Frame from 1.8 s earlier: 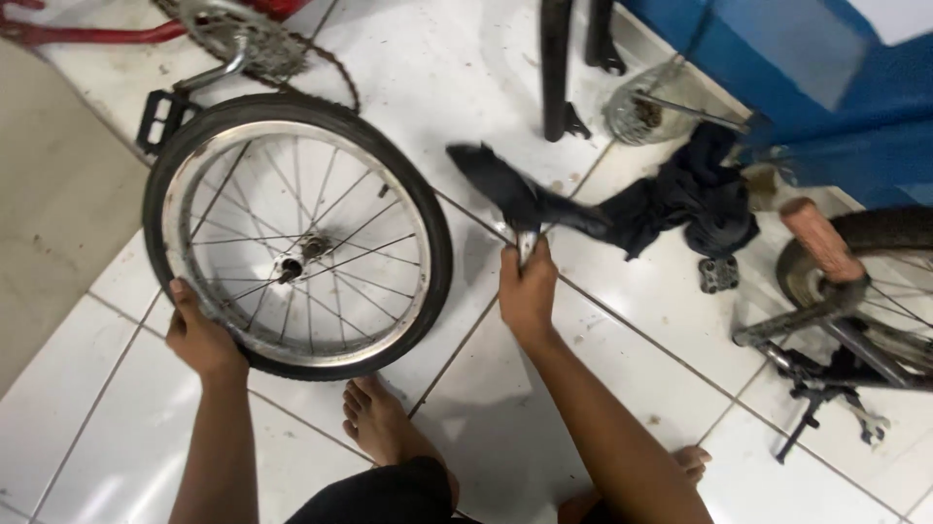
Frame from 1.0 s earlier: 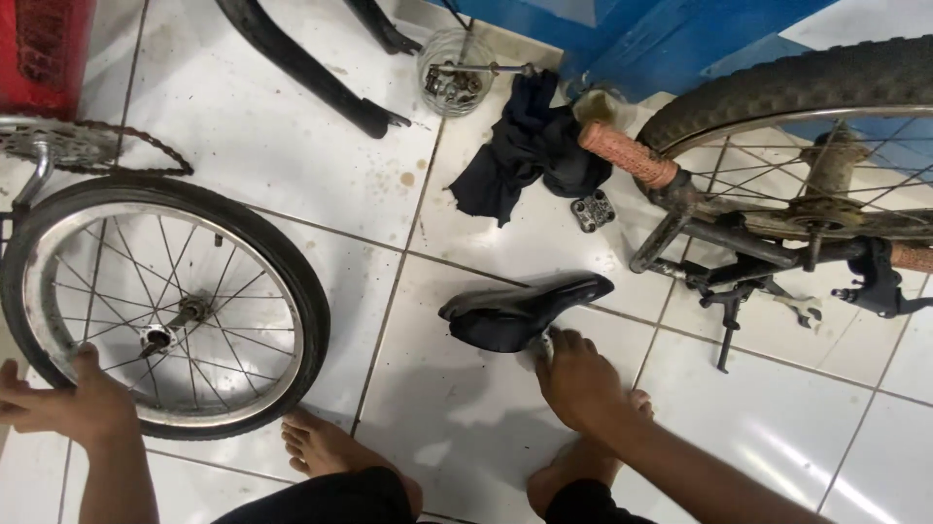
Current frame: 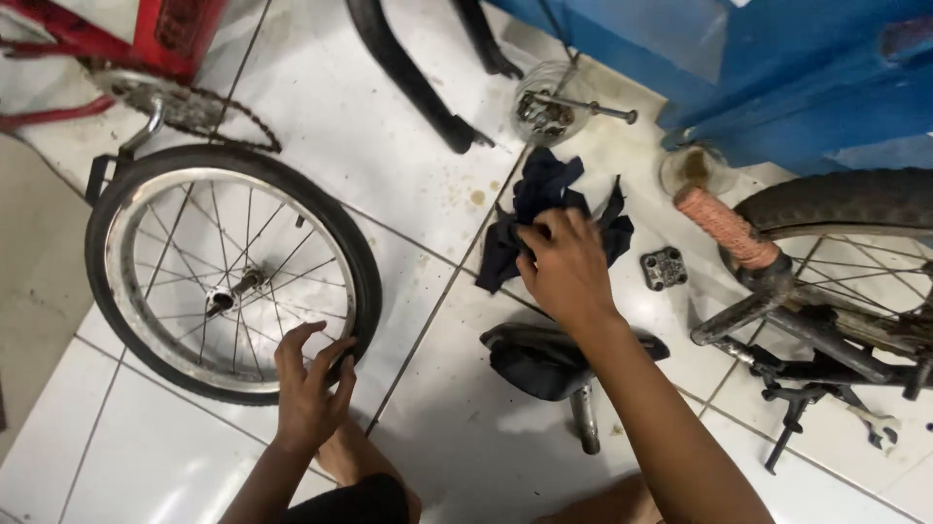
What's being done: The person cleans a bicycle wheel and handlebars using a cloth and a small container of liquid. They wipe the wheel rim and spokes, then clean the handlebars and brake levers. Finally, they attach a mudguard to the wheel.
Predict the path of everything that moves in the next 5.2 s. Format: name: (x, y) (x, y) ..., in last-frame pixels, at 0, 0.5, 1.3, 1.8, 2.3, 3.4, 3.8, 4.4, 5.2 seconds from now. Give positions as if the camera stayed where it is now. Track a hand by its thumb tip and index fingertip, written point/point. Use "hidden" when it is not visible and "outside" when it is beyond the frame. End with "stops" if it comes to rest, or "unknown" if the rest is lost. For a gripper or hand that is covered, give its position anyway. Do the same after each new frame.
black bicycle saddle with seat post: (554, 360) (554, 360) (554, 360) (554, 360) (554, 360) (554, 360) (609, 351) (748, 375) (784, 368)
dark cloth rag: (554, 221) (513, 215) (430, 270) (468, 254) (562, 220) (572, 215) stops
left hand: (347, 357)/(349, 339) (344, 364)/(341, 344) (345, 363)/(342, 342) (348, 361)/(344, 341) (359, 363)/(346, 343) (555, 269)/(542, 223) (619, 414)/(608, 317) (774, 446)/(831, 314) (826, 421)/(818, 300)
right hand: (522, 254)/(522, 231) (491, 241)/(471, 185) (423, 296)/(386, 283) (482, 280)/(431, 259) (567, 249)/(563, 194) (553, 402)/(621, 356) (612, 389)/(644, 359) (693, 389)/(774, 409) (736, 398)/(839, 421)

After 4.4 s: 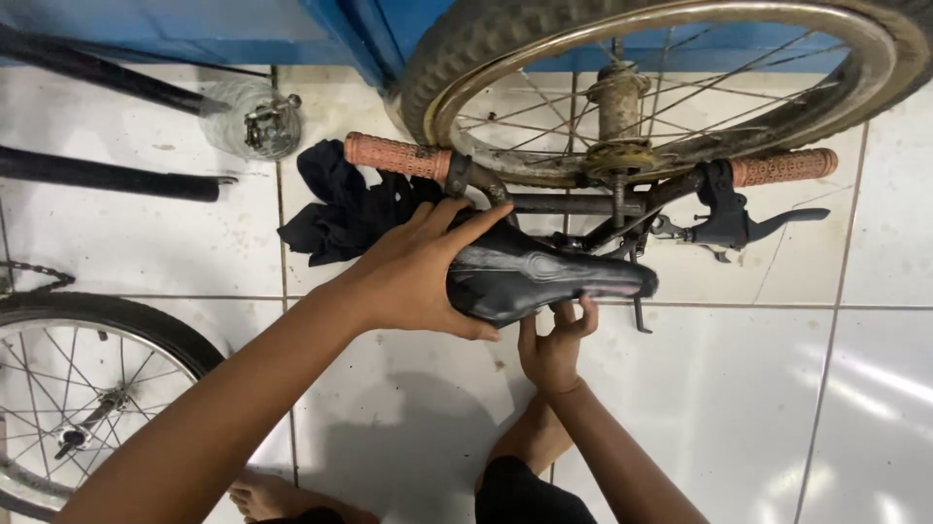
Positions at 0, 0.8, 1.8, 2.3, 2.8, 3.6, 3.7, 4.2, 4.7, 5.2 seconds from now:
black bicycle saddle with seat post: (536, 277) (539, 260) stops
small clear plastic cup: (413, 118) (413, 118) (413, 118) (413, 118) (411, 114) (343, 149) (306, 161) (141, 257) stops
small yellow-brown sponge: hidden hidden hidden hidden (413, 107) (341, 149) (302, 160) (135, 261) (121, 260) (120, 258)
left hand: (494, 345)/(509, 204) (517, 303)/(471, 202) (197, 377)/(187, 372) (202, 339)/(197, 342) (176, 362)/(181, 366) (238, 265)/(245, 238) (225, 270)/(226, 246) (132, 410)/(124, 389) (111, 508)/(111, 485) outside
right hand: (532, 306)/(585, 292) (546, 300)/(614, 279) (291, 355)/(262, 307) (364, 227)/(381, 173) (394, 147)/(412, 126) (323, 175)/(330, 172) (285, 186)/(289, 181) (117, 293)/(120, 287) (113, 298)/(101, 287) outside

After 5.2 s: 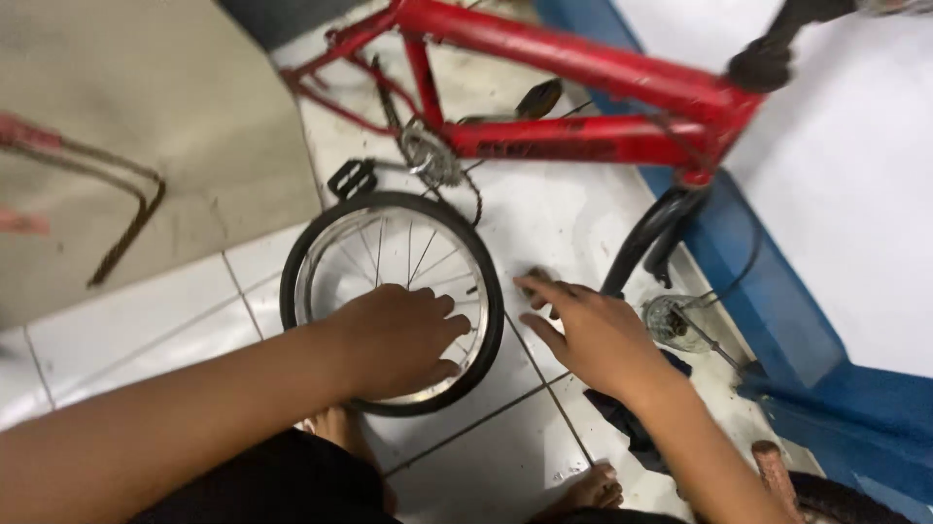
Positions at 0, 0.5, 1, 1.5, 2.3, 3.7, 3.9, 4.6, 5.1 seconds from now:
left hand: (451, 370)/(452, 334) (467, 329)/(473, 291) (490, 412)/(502, 369) (495, 376)/(499, 350) (443, 377)/(445, 350) (479, 456)/(503, 392) (469, 453)/(489, 386) (468, 442)/(488, 389) (460, 447)/(488, 401)
right hand: (531, 324)/(521, 286) (472, 344)/(481, 281) (563, 384)/(562, 334) (581, 338)/(578, 325) (547, 300)/(532, 296) (548, 291)/(537, 265) (548, 288)/(540, 270) (542, 289)/(543, 275) (546, 286)/(541, 279)

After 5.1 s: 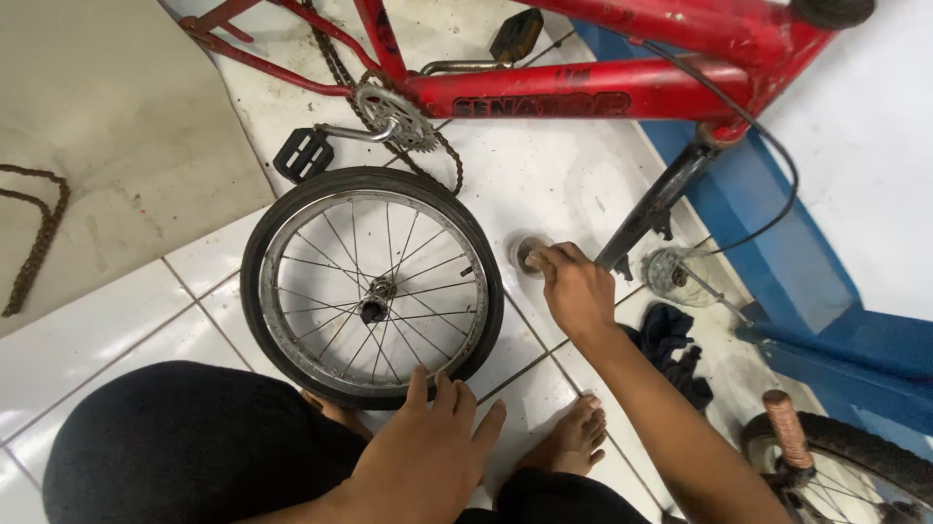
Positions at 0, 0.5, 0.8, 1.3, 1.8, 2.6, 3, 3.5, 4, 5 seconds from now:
small yellow-brown sponge: (534, 255) (548, 253) (548, 257) (539, 255) (544, 256) (540, 256) (565, 258) (660, 222) (678, 191) (677, 215)
left hand: (478, 458)/(499, 402) (488, 479)/(504, 408) (494, 470)/(509, 404) (497, 469)/(510, 403) (501, 467)/(509, 406) (498, 480)/(509, 412) (489, 471)/(505, 409) (487, 474)/(507, 404) (485, 479)/(506, 401) (486, 469)/(508, 400)
right hand: (543, 260)/(536, 251) (540, 259)/(543, 243) (541, 267)/(547, 242) (546, 263)/(538, 252) (535, 270)/(540, 235) (546, 264)/(540, 248) (565, 266)/(565, 246) (652, 227)/(656, 221) (677, 195)/(691, 183) (677, 229)/(687, 219)

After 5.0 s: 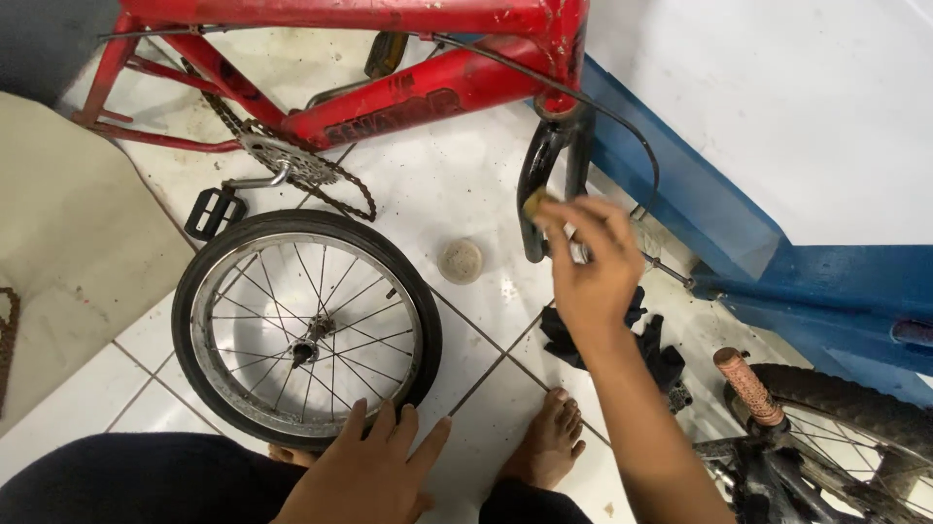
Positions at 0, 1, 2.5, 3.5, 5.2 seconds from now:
dark cloth rag: (620, 346) (620, 346) (620, 346) (630, 346) (530, 250)
small yellow-brown sponge: (536, 205) (526, 242) (534, 206) (460, 265) (460, 265)
right hand: (544, 218)/(548, 207) (531, 251)/(531, 244) (531, 215)/(538, 208) (549, 317)/(551, 302) (544, 265)/(513, 238)

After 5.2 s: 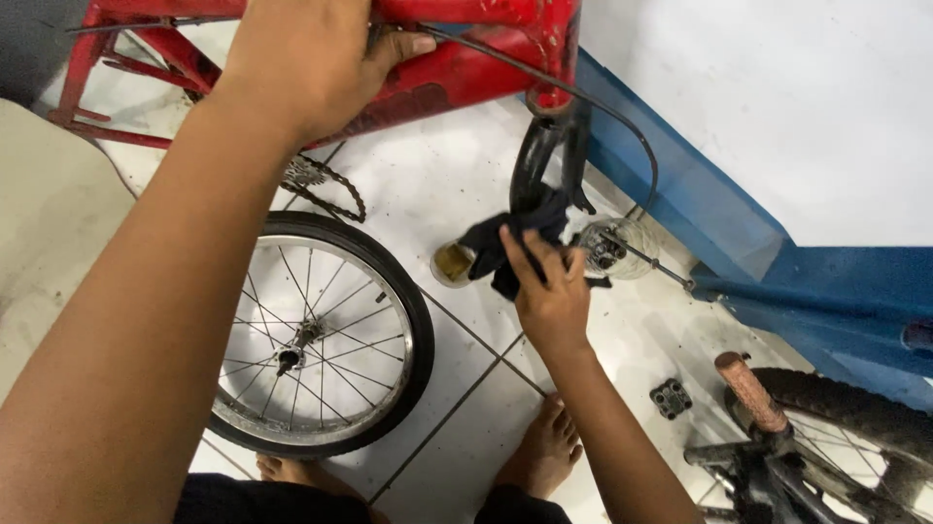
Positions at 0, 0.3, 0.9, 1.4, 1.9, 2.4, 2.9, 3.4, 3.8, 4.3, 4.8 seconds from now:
dark cloth rag: (522, 245) (537, 243) (542, 323) (626, 346) (703, 355) (703, 355) (703, 355) (650, 350) (642, 344) (602, 346) (602, 346)
small clear plastic cup: (452, 263) (452, 263) (452, 263) (452, 263) (471, 271) (617, 343) (696, 321) stops
small yellow-brown sponge: (453, 262) (453, 262) (453, 262) (453, 262) (474, 270) (618, 343) (698, 317) (701, 315) (701, 319) (701, 319) hidden
right hand: (538, 261)/(505, 232) (569, 257)/(534, 219) (548, 329)/(522, 308) (609, 342)/(633, 323) (595, 351)/(609, 330) (637, 366)/(639, 338) (692, 349)/(670, 344) (681, 329)/(663, 328) (667, 331)/(658, 334) (442, 348)/(445, 306) (367, 314)/(383, 255)

